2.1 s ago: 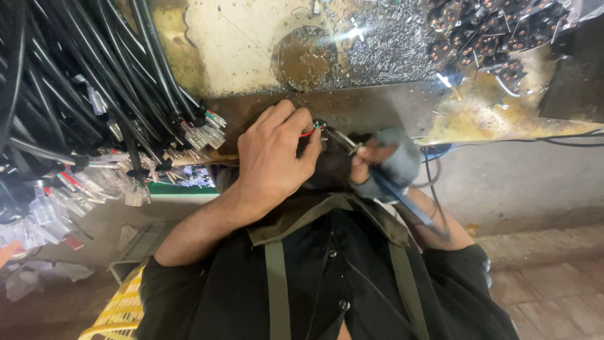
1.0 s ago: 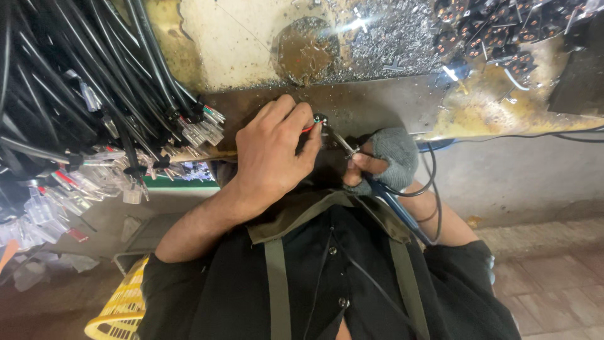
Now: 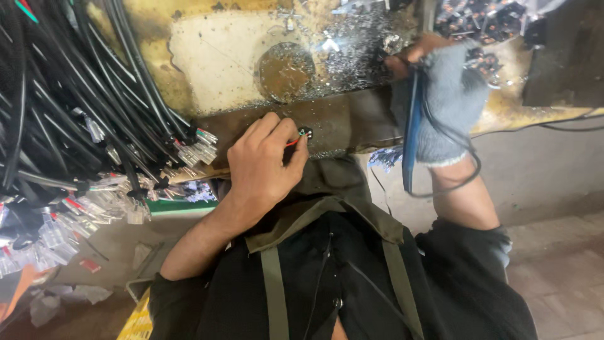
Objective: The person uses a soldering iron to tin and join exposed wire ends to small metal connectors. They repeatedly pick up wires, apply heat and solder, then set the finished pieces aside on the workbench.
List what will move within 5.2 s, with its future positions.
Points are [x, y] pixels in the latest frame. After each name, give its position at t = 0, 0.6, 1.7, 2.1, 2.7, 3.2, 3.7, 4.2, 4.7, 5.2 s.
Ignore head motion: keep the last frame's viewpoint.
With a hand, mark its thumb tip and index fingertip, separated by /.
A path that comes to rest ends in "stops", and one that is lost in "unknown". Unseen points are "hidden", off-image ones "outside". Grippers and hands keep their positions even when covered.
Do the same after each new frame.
blue-handled soldering iron: [414, 104] [366, 149] [355, 136] [360, 127] [370, 140] [373, 145] [373, 138] [368, 144] [363, 155] [364, 170]
black cable with red and green wires: hidden hidden hidden hidden hidden [306, 155] [309, 148] [290, 154] [260, 114] [278, 146]
small black connector with metal terminals: hidden hidden [326, 120] [319, 112] [299, 132] stops
left hand: [304, 138]/[290, 141] [302, 136]/[287, 139] [304, 136]/[287, 131] [192, 103]/[193, 96] [196, 150]/[195, 129] [306, 162]/[302, 160] [305, 146]/[307, 135] [308, 147]/[301, 139] [275, 109]/[267, 107] [297, 146]/[289, 136]
right hand: [393, 52]/[419, 50] [362, 104]/[352, 88] [318, 126]/[345, 109] [318, 119]/[351, 103] [339, 124]/[361, 110] [330, 130]/[361, 111] [328, 137]/[356, 107] [324, 138]/[353, 113] [328, 145]/[350, 129] [334, 151]/[355, 140]

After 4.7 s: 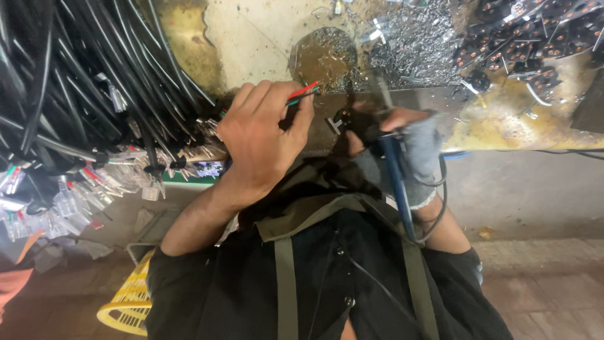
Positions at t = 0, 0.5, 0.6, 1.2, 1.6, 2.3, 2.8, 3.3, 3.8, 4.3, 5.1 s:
blue-handled soldering iron: [392, 156] [389, 171] [400, 178] [400, 183] [394, 191] [391, 195] [394, 178] [396, 184] [402, 187] [401, 193] [375, 187]
black cable with red and green wires: [291, 99] [304, 136] [307, 137] [316, 134] [318, 133] [316, 136] [315, 132] [314, 135] [317, 133] [316, 140] [320, 141]
left hand: [307, 96]/[299, 93] [323, 138]/[317, 127] [324, 139]/[318, 128] [329, 136]/[321, 128] [331, 134]/[321, 127] [330, 138]/[321, 130] [328, 135]/[319, 128] [328, 136]/[319, 130] [329, 135]/[323, 128] [329, 141]/[322, 134] [331, 141]/[323, 132]
right hand: [354, 140]/[383, 127] [359, 148]/[384, 139] [370, 149]/[389, 143] [372, 151]/[381, 151] [373, 161]/[384, 161] [375, 163]/[382, 164] [369, 170]/[394, 157] [364, 155]/[379, 148] [378, 158]/[386, 155] [372, 160]/[373, 165] [358, 176]/[360, 163]

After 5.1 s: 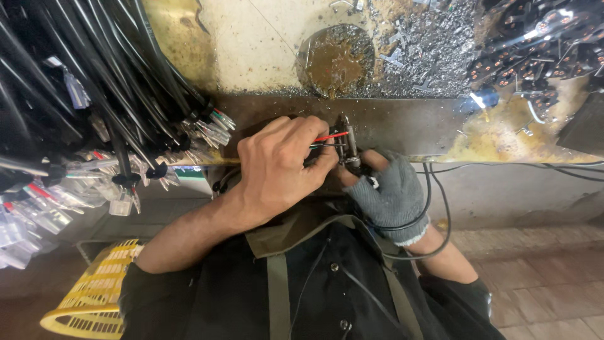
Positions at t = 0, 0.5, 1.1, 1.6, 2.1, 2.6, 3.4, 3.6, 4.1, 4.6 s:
blue-handled soldering iron: [368, 192] [380, 169] [374, 163] [386, 166] [385, 183] [358, 171] [370, 204] [384, 202] [383, 202] [392, 199]
black cable with red and green wires: [316, 143] [307, 142] [316, 137] [290, 109] [304, 149] [296, 160] [312, 146] [314, 147] stops
small black connector with metal terminals: [335, 138] [334, 138] [342, 129] [332, 118] [345, 144] [330, 137] [336, 135] stops
left hand: [328, 143]/[321, 134] [323, 147]/[319, 131] [325, 143]/[324, 131] [314, 92]/[298, 107] [315, 136]/[313, 131] [325, 156]/[323, 153] [330, 140]/[319, 144] stops
right hand: [350, 179]/[353, 166] [335, 152]/[368, 140] [332, 129]/[348, 125] [343, 138]/[389, 129] [346, 165]/[356, 145] [348, 152]/[344, 152] [363, 170]/[373, 170] [362, 169]/[366, 175] [367, 171]/[366, 179] [368, 167]/[374, 166]

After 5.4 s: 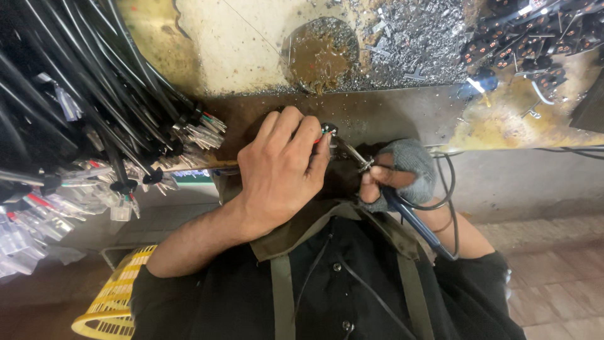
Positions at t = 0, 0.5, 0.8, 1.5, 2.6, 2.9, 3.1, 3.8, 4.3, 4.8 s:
blue-handled soldering iron: [394, 199] [416, 187] [403, 176] [421, 160] [428, 205] [424, 176] [420, 184] [491, 186] [435, 152] [473, 115]
right hand: [370, 170]/[374, 170] [403, 149]/[405, 147] [372, 155]/[398, 135] [391, 133]/[420, 100] [427, 171]/[428, 171] [423, 154]/[434, 145] [410, 157]/[419, 155] [449, 117]/[460, 106] [428, 119]/[427, 99] [428, 96]/[471, 61]

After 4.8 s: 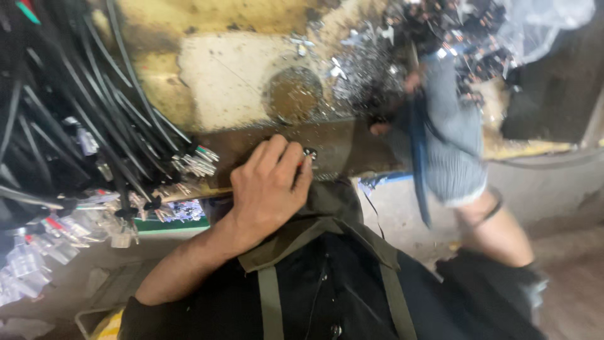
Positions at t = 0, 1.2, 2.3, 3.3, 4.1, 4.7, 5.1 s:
blue-handled soldering iron: [418, 137] [346, 169] [381, 158] [367, 172] [344, 186] [357, 222] [379, 206]
black cable with red and green wires: hidden hidden [309, 163] [299, 158] [265, 138] [286, 167] [293, 167]
left hand: [306, 161]/[295, 161] [132, 92]/[125, 95] [306, 171]/[315, 156] [304, 162]/[300, 155] [280, 134]/[272, 130] [302, 163]/[295, 158] [307, 163]/[298, 159]
right hand: [382, 125]/[406, 96] [306, 151]/[336, 137] [330, 157]/[363, 129] [322, 159]/[351, 141] [322, 168]/[340, 151] [340, 196]/[347, 197] [358, 185]/[368, 189]

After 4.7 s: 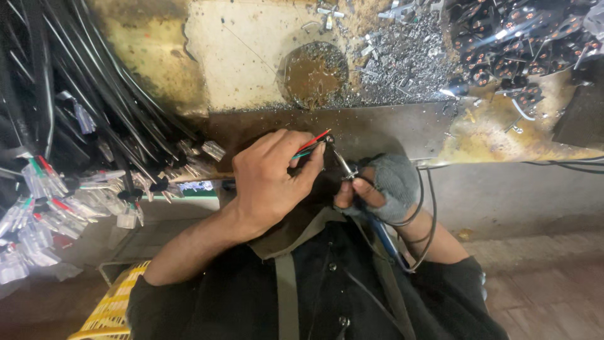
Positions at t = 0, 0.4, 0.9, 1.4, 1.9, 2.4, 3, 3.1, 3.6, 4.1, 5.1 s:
blue-handled soldering iron: [372, 212] [398, 198] [399, 207] [383, 211] [399, 205] [384, 170] [387, 165] [384, 165] [372, 174] [352, 183] [381, 218]
black cable with red and green wires: [302, 151] [310, 152] [316, 153] [315, 151] [315, 150] [311, 151] [313, 147] [311, 147] [280, 126] [309, 160] [306, 159]
small black connector with metal terminals: [327, 140] [327, 140] [327, 140] [327, 140] [327, 140] [322, 145] [320, 138] [322, 139] [310, 129] [316, 145] [322, 146]
left hand: [320, 148]/[312, 143] [326, 150]/[316, 144] [327, 150]/[319, 144] [327, 148]/[318, 144] [326, 148]/[316, 145] [323, 154]/[315, 140] [321, 155]/[318, 144] [319, 151]/[316, 142] [298, 112]/[282, 126] [318, 160]/[316, 151] [318, 155]/[306, 158]
right hand: [357, 182]/[364, 185] [378, 174]/[388, 178] [367, 175]/[375, 185] [368, 179]/[379, 184] [370, 174]/[388, 176] [335, 147]/[370, 136] [338, 147]/[367, 134] [330, 146]/[359, 135] [329, 153]/[361, 139] [337, 162]/[335, 159] [357, 188]/[360, 194]

